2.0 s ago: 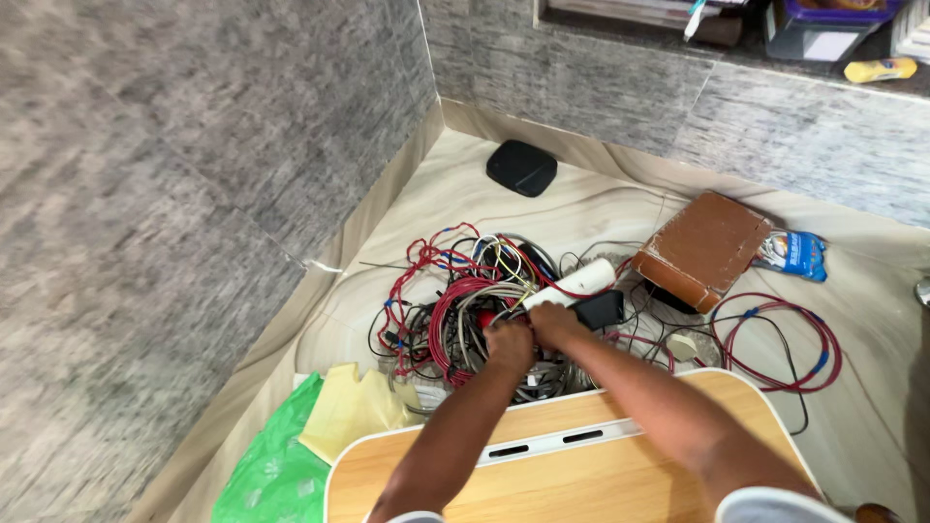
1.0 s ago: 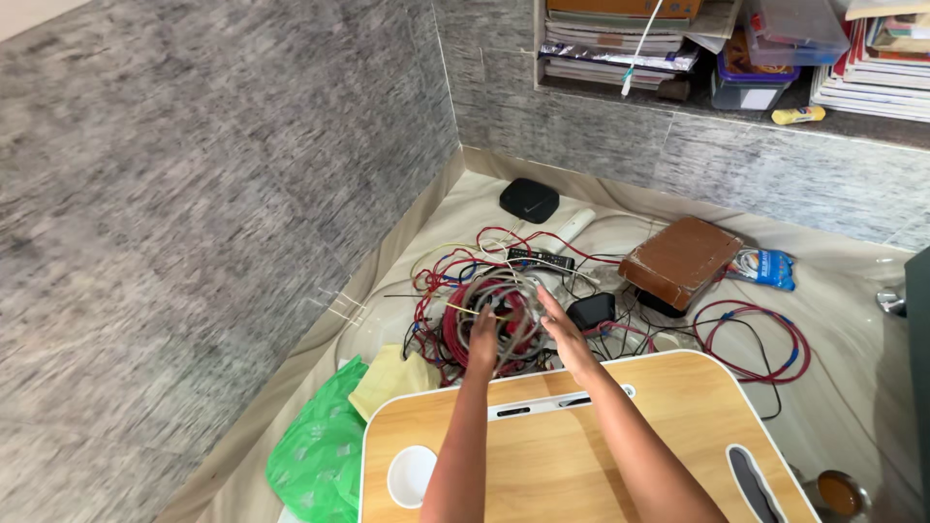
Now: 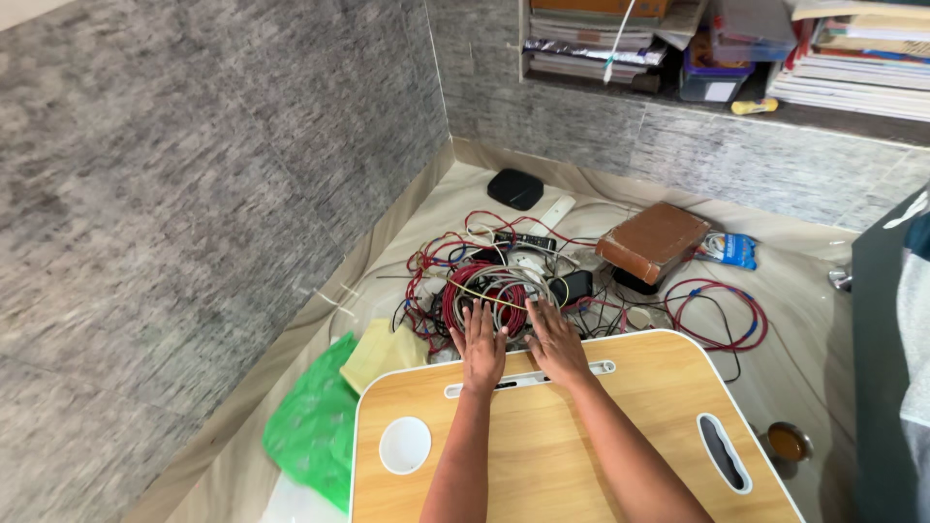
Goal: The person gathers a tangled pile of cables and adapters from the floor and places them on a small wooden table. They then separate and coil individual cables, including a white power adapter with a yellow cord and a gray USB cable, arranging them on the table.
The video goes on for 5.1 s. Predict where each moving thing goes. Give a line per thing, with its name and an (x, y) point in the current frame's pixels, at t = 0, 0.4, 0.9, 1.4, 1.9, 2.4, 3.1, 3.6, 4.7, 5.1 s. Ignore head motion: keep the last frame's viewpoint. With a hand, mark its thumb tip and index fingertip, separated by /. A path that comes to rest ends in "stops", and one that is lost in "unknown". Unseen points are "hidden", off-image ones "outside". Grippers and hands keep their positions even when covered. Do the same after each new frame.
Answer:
left hand: (503, 330)/(485, 303) (502, 333)/(482, 306) (487, 340)/(454, 310) (449, 341)/(419, 320) (471, 342)/(437, 313) (464, 336)/(436, 313) (510, 327)/(473, 297) (519, 398)/(475, 361) (561, 387)/(527, 317) (566, 382)/(529, 315)
right hand: (526, 336)/(529, 300) (521, 342)/(525, 306) (524, 338)/(534, 304) (533, 335)/(543, 309) (540, 339)/(551, 351) (546, 340)/(543, 337) (560, 322)/(575, 279) (529, 404)/(539, 350) (565, 358)/(587, 296) (551, 354)/(569, 293)

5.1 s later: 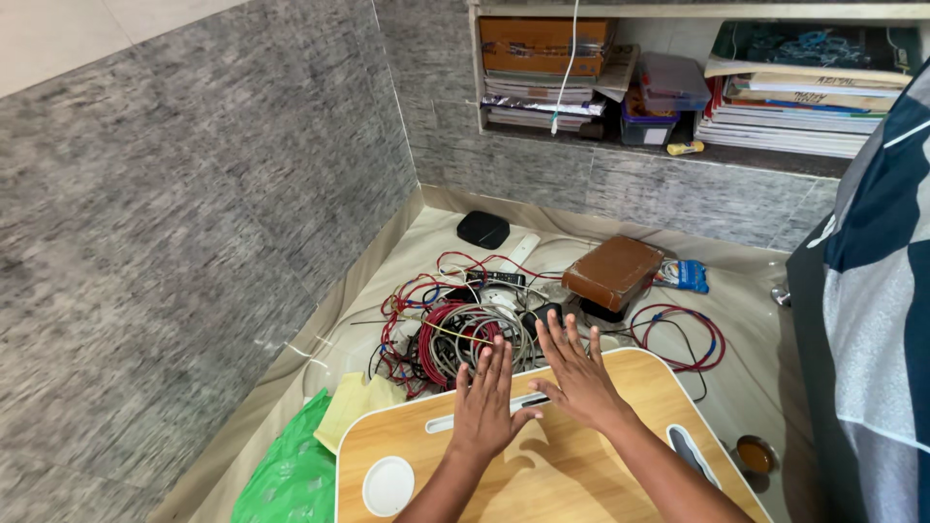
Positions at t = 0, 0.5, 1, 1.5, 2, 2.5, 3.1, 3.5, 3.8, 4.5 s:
left hand: (544, 410)/(504, 345) (539, 394)/(522, 336) (400, 383)/(440, 326) (511, 377)/(479, 334) (501, 398)/(483, 352) (459, 402)/(430, 352) (417, 392)/(410, 362) (468, 403)/(457, 373) (480, 411)/(467, 376) (484, 384)/(473, 372)
right hand: (528, 382)/(542, 322) (538, 377)/(549, 315) (650, 335)/(572, 299) (517, 407)/(527, 334) (530, 417)/(527, 352) (539, 422)/(559, 327) (616, 353)/(595, 320) (576, 376)/(575, 352) (542, 398)/(544, 368) (541, 313)/(539, 313)

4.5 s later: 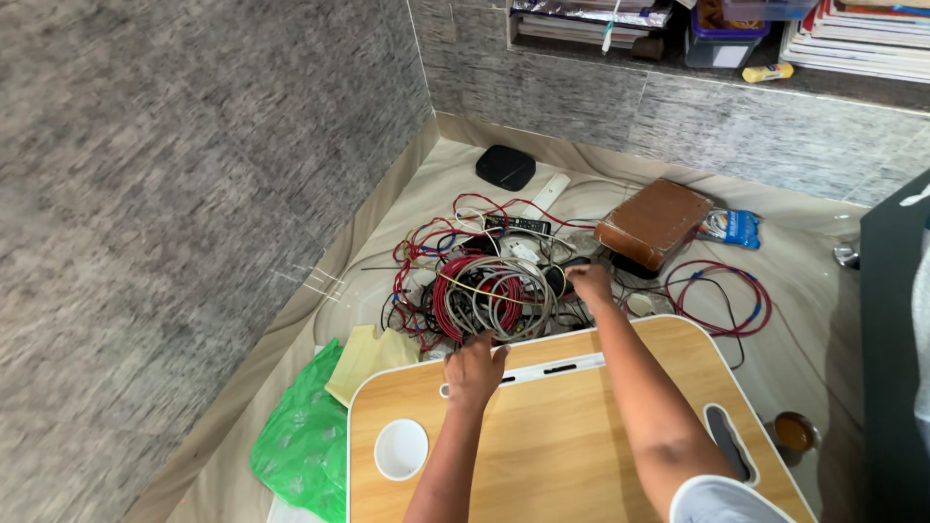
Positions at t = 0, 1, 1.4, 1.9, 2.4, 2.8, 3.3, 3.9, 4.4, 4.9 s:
white power adapter with yellow cord: hidden (521, 260) (524, 264) (558, 272) (585, 261) (586, 270) (555, 311) (528, 307) (505, 304) (506, 319)
left hand: (503, 349)/(492, 335) (497, 341)/(496, 335) (498, 342)/(497, 334) (503, 336)/(501, 329) (561, 322)/(548, 312) (520, 305)/(515, 299) (535, 335)/(527, 324) (527, 332)/(522, 315) (476, 321)/(484, 302) (497, 325)/(492, 301)
right hand: (567, 272)/(564, 271) (554, 290)/(551, 289) (547, 278)/(552, 278) (574, 257)/(571, 256) (605, 263)/(601, 261) (607, 262)/(601, 260) (568, 292)/(559, 295) (544, 318)/(537, 316) (537, 316)/(525, 304) (533, 318)/(523, 310)

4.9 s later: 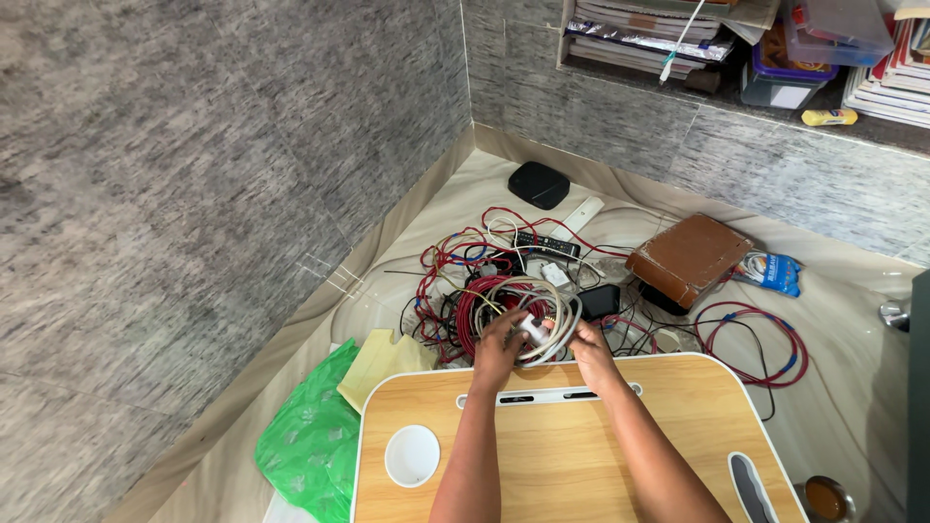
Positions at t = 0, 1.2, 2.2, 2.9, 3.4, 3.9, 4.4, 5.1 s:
white power adapter with yellow cord: (532, 331) (439, 321) (438, 322) (442, 325) (446, 327) (427, 323) (337, 357) (467, 427)
tangled bundle of red and black cables: (488, 311) (488, 311) (497, 317) (500, 316) (501, 318) (515, 312) (596, 364) (555, 519)
coiled gray cable: (525, 318) (521, 309) (528, 311) (529, 315) (527, 315) (543, 295) (653, 278) (579, 461)
left hand: (524, 337)/(522, 312) (423, 331)/(429, 318) (421, 332)/(426, 324) (428, 333)/(431, 325) (428, 332)/(434, 325) (411, 336)/(407, 326) (315, 381)/(312, 358) (435, 436)/(445, 401)
right hand: (560, 333)/(551, 324) (552, 306)/(540, 289) (492, 319)/(486, 271) (494, 313)/(499, 273) (496, 312)/(503, 296) (510, 284)/(514, 273) (575, 320)/(575, 304) (529, 502)/(495, 436)

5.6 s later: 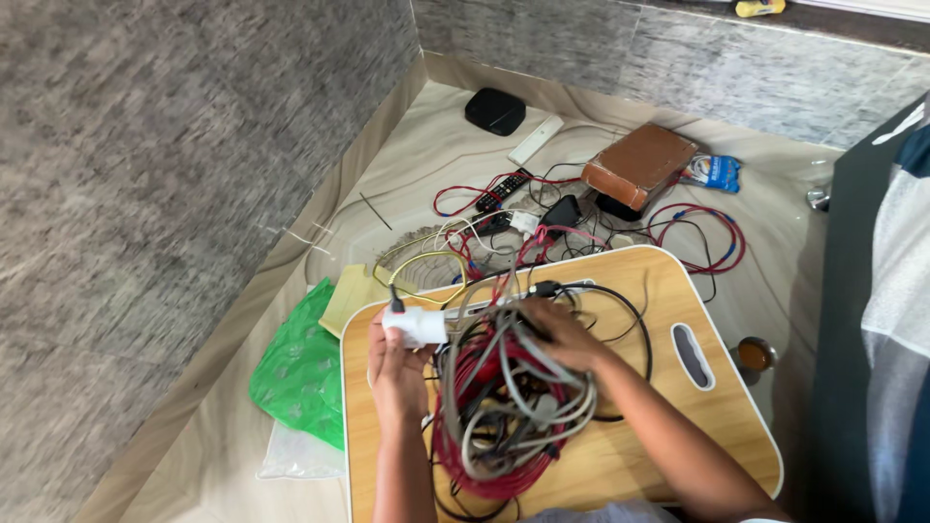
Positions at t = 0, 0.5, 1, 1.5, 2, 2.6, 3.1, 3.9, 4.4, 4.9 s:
white power adapter with yellow cord: (414, 327) (373, 345) (373, 360) (404, 367) (355, 330) (364, 380) (423, 343) (411, 343) (374, 347) (385, 368)
tangled bundle of red and black cables: (501, 407) (487, 414) (487, 414) (476, 415) (485, 380) (494, 385) (498, 382) (493, 381) (487, 374) (479, 376)
coiled gray cable: (519, 381) (509, 384) (509, 384) (502, 368) (482, 343) (497, 361) (516, 355) (511, 358) (500, 362) (491, 335)
left hand: (392, 331)/(397, 310) (346, 348)/(356, 325) (339, 374)/(346, 340) (380, 378)/(381, 355) (337, 352)/(334, 332) (333, 404)/(343, 373) (393, 348)/(405, 328) (396, 343)/(396, 324) (392, 358)/(398, 342) (432, 396)/(408, 370)
right hand: (522, 341)/(514, 303) (545, 264)/(544, 264) (570, 280)/(556, 265) (475, 412)/(470, 364) (534, 349)/(538, 341) (625, 369)/(616, 357) (504, 394)/(505, 344) (486, 353)/(484, 321) (489, 351)/(491, 327) (468, 342)/(462, 319)

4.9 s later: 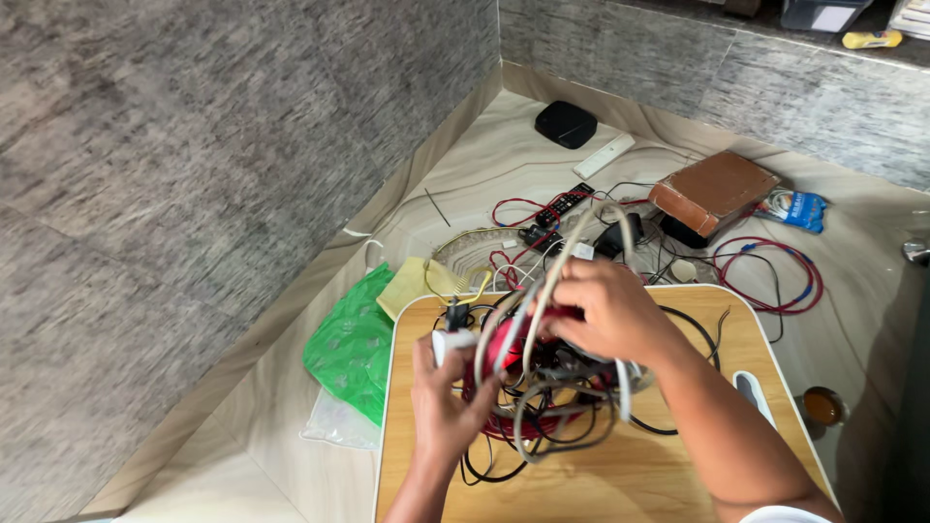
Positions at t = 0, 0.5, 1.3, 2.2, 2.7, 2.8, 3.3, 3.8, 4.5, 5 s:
white power adapter with yellow cord: (453, 346) (396, 327) (536, 322) (494, 329) (486, 295) (508, 295) (510, 300) (518, 299) (518, 293) (366, 332)
tangled bundle of red and black cables: (541, 366) (517, 368) (530, 368) stops
coiled gray cable: (561, 327) (543, 339) (563, 369) stops
left hand: (494, 379)/(475, 350) (415, 339)/(404, 318) (527, 328)/(519, 285) (490, 350)/(463, 291) (493, 312)/(472, 266) (510, 316)/(491, 269) (514, 319)/(492, 266) (526, 319)/(498, 262) (533, 336)/(493, 265) (398, 359)/(328, 314)
right hand: (539, 329)/(536, 306) (514, 339)/(508, 331) (572, 308)/(564, 305) (874, 345)/(815, 341) (601, 286)/(595, 280) (613, 277)/(608, 275) (629, 322)/(649, 269) (570, 337)/(576, 284) (576, 331)/(600, 269) (545, 321)/(565, 257)

